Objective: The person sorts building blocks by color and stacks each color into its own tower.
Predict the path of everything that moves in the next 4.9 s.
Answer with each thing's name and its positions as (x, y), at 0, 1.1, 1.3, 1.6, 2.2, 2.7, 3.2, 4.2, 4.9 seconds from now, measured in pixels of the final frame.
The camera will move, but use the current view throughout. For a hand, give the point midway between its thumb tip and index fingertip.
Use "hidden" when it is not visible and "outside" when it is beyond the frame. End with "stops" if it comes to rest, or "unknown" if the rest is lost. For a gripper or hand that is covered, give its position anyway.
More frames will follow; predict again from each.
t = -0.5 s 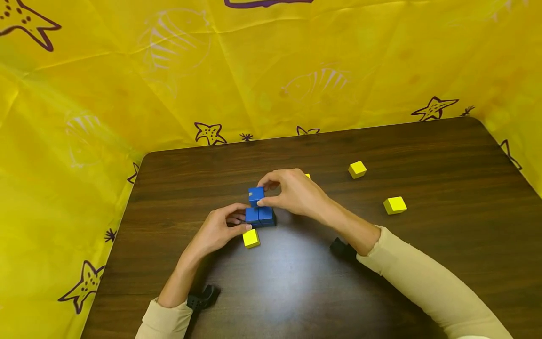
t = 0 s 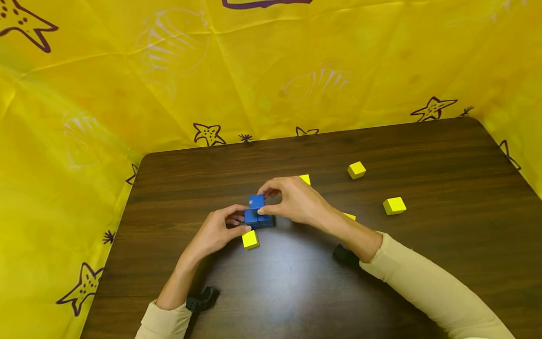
left hand: (246, 221) (247, 221) (247, 221) (247, 221) (245, 220) (235, 230) (239, 240) (245, 246) (244, 249)
right hand: (255, 206) (254, 213) (254, 214) (254, 214) (255, 210) (269, 206) (274, 227) (258, 247) (253, 250)

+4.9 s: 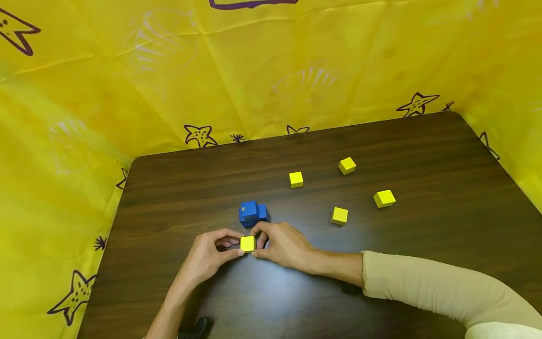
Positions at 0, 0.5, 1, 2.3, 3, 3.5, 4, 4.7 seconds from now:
yellow cube: (247, 245) (253, 242) (264, 242) (305, 219) (312, 209) (313, 210) stops
left hand: (240, 249) (246, 247) (258, 246) (300, 221) (307, 211) (308, 211) (308, 213) (313, 214)
right hand: (249, 248) (254, 246) (266, 245) (309, 222) (317, 212) (316, 212) (317, 214) (325, 207)

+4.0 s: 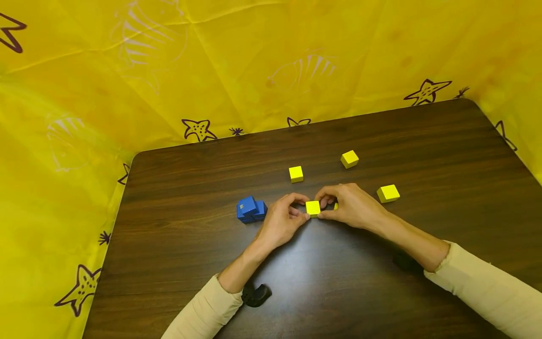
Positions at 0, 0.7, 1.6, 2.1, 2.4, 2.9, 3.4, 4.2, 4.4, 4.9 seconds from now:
right hand: (316, 211) (325, 204) (336, 209) (341, 212) (340, 210) (333, 212) (331, 213) (333, 203) (338, 197) (351, 190)

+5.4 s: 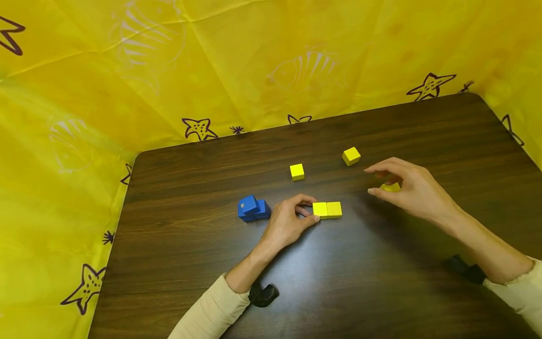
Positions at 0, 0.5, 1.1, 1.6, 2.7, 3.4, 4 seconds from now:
yellow cube: (390, 188) (390, 188) (390, 188) (390, 190) (388, 188) (381, 185) (365, 192)
right hand: (367, 185) (379, 182) (391, 183) (391, 187) (391, 188) (385, 186) (368, 194)

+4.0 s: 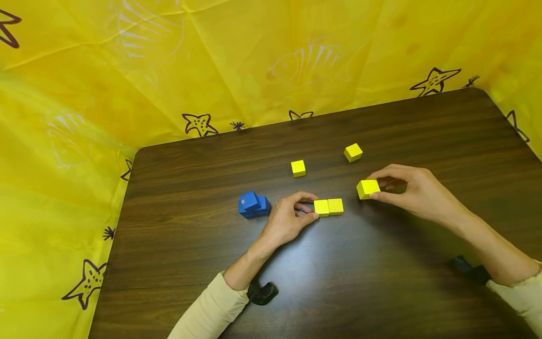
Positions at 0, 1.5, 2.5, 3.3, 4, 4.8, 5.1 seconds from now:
yellow cube: (368, 189) (331, 200) (322, 204) stops
right hand: (370, 191) (331, 203) (321, 207) (326, 199) (354, 168) (357, 157) (357, 153)

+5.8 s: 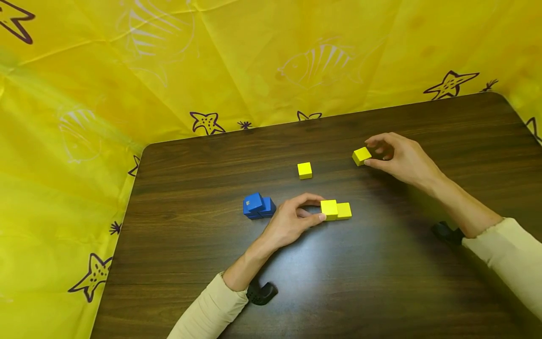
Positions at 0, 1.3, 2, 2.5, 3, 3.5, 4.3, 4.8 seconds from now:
yellow cube: (362, 156) (361, 156) (363, 161) (363, 172) (360, 189) (356, 198) (348, 206) (346, 207)
right hand: (365, 152) (360, 154) (363, 160) (364, 173) (360, 192) (356, 200) (348, 208) (346, 210)

